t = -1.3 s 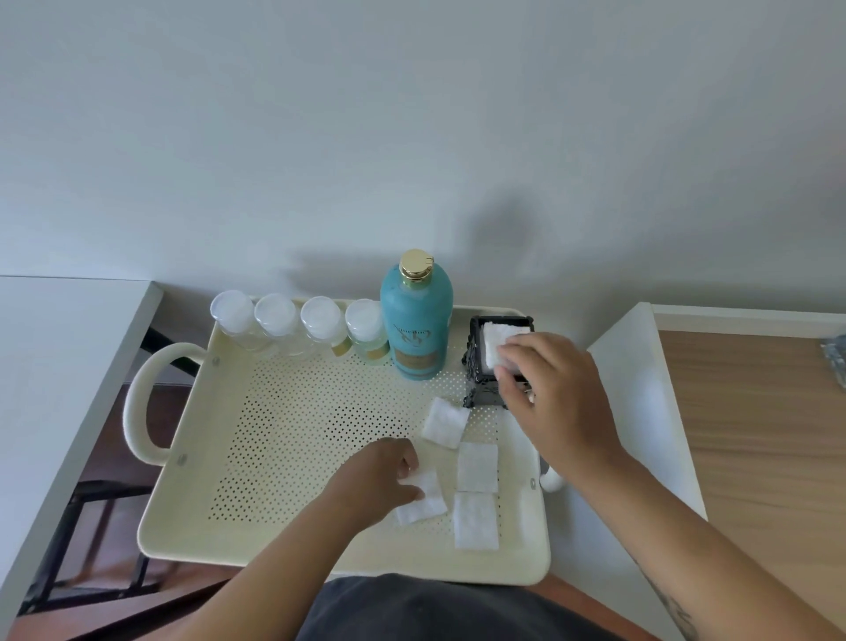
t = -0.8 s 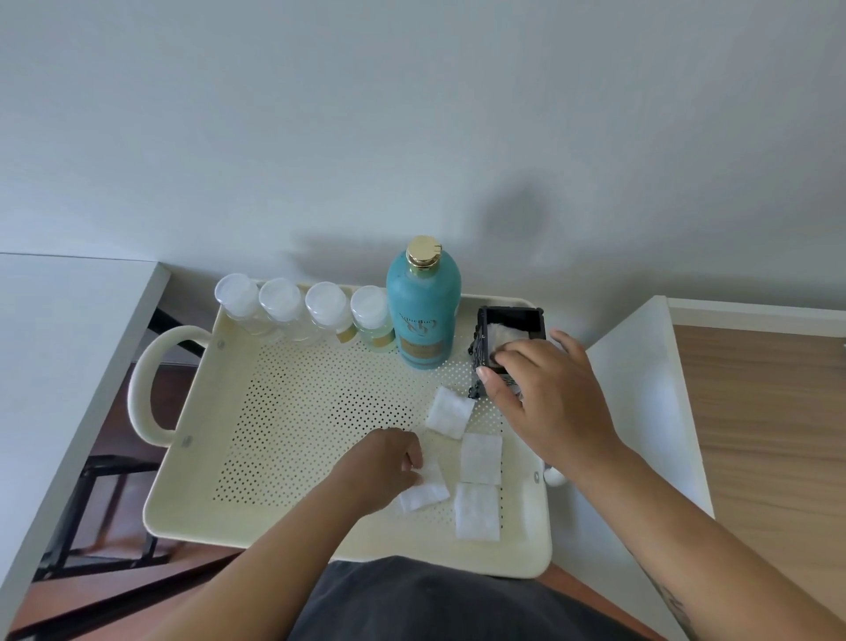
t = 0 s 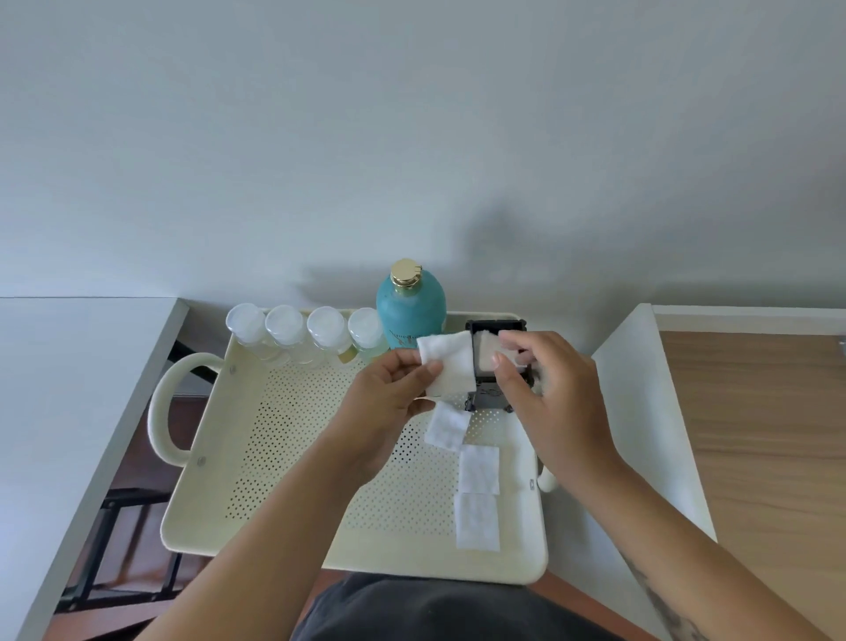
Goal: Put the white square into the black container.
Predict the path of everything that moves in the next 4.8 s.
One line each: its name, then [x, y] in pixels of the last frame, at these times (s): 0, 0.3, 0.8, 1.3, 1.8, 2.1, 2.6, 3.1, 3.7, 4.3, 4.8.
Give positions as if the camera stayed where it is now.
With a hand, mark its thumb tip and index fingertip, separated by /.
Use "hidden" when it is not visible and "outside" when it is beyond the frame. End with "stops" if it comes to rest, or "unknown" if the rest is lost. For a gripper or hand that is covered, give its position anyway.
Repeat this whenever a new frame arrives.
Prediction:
white square cotton pad: [447, 363] [482, 351] [492, 344] [489, 342] [488, 349] [487, 344] [486, 349] [478, 349] hidden hidden hidden
white square cotton pad: [447, 426] [447, 426] [447, 426] [447, 426] [447, 426] [447, 426] [436, 430] [461, 385] [502, 349] [501, 347] [493, 349]
left hand: [438, 365]/[439, 363] [472, 353]/[473, 351] [430, 413]/[430, 400] [435, 436]/[450, 406] [422, 442]/[434, 409] [430, 427]/[437, 399] [422, 421]/[429, 413] [452, 383]/[443, 376] [462, 436]/[457, 425] [477, 453]/[480, 430] [453, 441]/[456, 436]
right hand: [496, 352]/[498, 337] [500, 345]/[500, 343] [507, 338]/[508, 339] [473, 375]/[486, 350] [458, 386]/[487, 367] [464, 385]/[484, 364] [460, 380]/[483, 377] [471, 378]/[483, 354] [512, 340]/[514, 343] [517, 339]/[524, 335] [484, 385]/[490, 369]

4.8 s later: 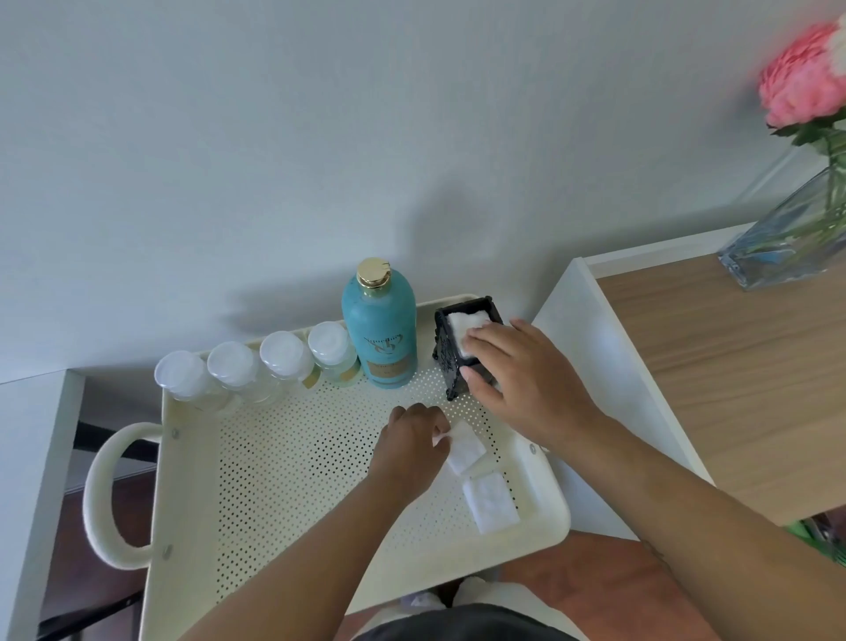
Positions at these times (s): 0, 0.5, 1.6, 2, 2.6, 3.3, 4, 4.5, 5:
white square cotton pad: [463, 448] [440, 423] [483, 329] [472, 324] [468, 326] [469, 329] [456, 329] hidden hidden
white square cotton pad: [490, 502] [490, 502] [490, 502] [490, 502] [485, 499] [445, 394] [483, 318] [473, 324] [462, 321]
left hand: [445, 432]/[446, 426] [423, 413]/[420, 413] [447, 400]/[442, 396] [480, 482]/[469, 465] [472, 487]/[472, 471] [432, 390]/[426, 387] [458, 373]/[432, 349] [468, 376]/[452, 342] [456, 377]/[452, 339]
right hand: [472, 367]/[471, 351] [466, 369]/[469, 352] [496, 311]/[494, 316] [485, 305]/[487, 301] [476, 362]/[473, 343] [468, 351]/[466, 332] [491, 300]/[495, 303] [487, 324]/[476, 299] [460, 378]/[461, 328]

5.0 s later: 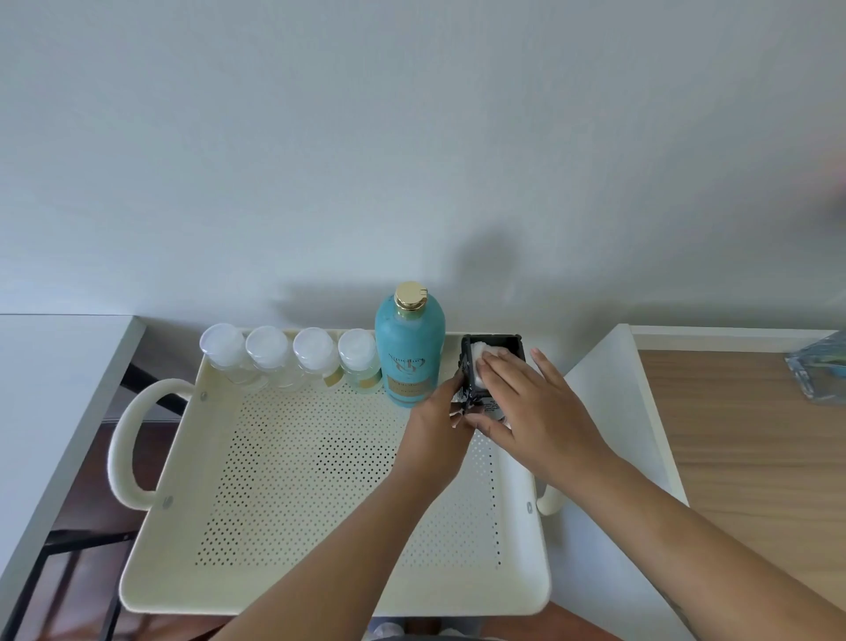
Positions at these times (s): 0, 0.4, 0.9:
right hand: [472, 416]/[485, 367] [492, 396]/[489, 362] [478, 405]/[481, 384]

